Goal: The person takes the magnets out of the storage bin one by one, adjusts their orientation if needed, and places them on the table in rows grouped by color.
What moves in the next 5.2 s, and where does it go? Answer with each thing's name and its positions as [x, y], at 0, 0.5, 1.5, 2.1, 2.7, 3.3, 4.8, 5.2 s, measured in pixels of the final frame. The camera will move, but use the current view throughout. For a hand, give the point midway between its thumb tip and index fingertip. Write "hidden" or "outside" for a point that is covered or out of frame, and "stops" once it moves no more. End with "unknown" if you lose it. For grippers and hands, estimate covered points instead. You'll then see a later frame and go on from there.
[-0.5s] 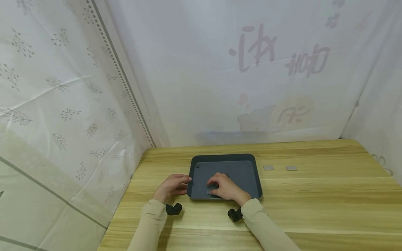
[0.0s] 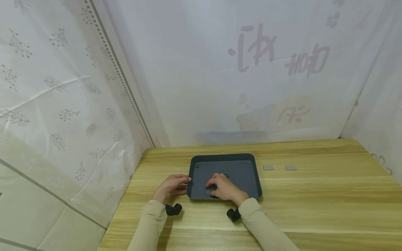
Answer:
round dark gray magnet: [209, 192] [208, 192] [209, 192] [210, 193] [210, 191] [211, 190] [218, 184] [227, 179]
right hand: [202, 193] [202, 194] [203, 196] [204, 196] [204, 194] [205, 192] [213, 187] [222, 181]

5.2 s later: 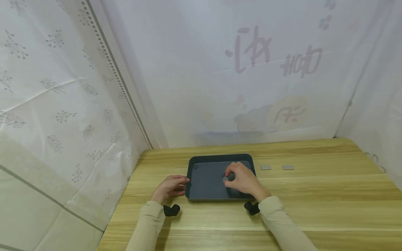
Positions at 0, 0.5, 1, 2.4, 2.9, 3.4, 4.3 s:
round dark gray magnet: [225, 178] [240, 171] [253, 169] [263, 176] [263, 177] [264, 177] hidden
right hand: [220, 182] [235, 174] [248, 171] [259, 179] [259, 179] [259, 180] [254, 170]

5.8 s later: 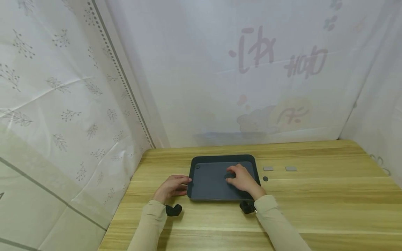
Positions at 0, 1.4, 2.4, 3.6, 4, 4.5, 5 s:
round dark gray magnet: [227, 176] [227, 177] [227, 180] [229, 181] [230, 182] [232, 180] [235, 178]
right hand: [222, 177] [221, 181] [221, 183] [223, 186] [224, 186] [226, 183] [229, 181]

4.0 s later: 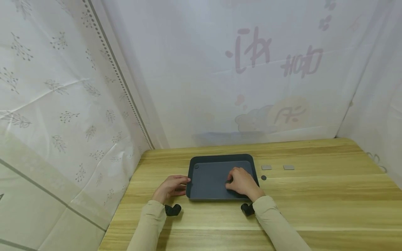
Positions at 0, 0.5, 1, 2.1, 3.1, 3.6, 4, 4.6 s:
round dark gray magnet: [228, 181] [231, 180] [234, 177] [241, 169] [260, 162] [271, 162] [274, 164] [276, 169]
right hand: [222, 185] [225, 183] [228, 180] [236, 171] [255, 164] [264, 164] [268, 165] [271, 170]

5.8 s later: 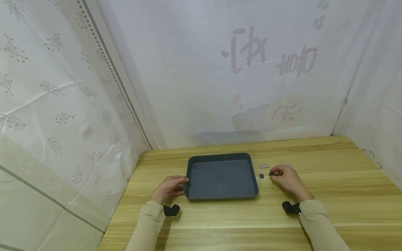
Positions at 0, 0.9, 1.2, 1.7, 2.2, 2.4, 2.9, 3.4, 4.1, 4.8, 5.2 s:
right hand: [267, 176] [267, 176] [266, 176] [266, 176] [266, 175] [265, 173] [253, 160] [229, 156] [205, 170] [193, 172] [190, 172]

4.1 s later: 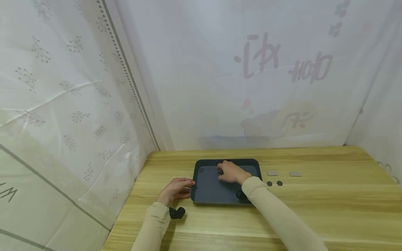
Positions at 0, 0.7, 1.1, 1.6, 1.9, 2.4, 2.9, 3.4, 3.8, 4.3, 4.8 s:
round dark gray magnet: [202, 169] [202, 169] [202, 169] [202, 170] [204, 172] [206, 172] [207, 174] [208, 175] [210, 175] [213, 176] [217, 176]
right hand: [212, 175] [200, 175] [196, 175] [196, 175] [197, 175] [200, 177] [201, 178] [203, 179] [203, 180] [207, 182] [211, 180]

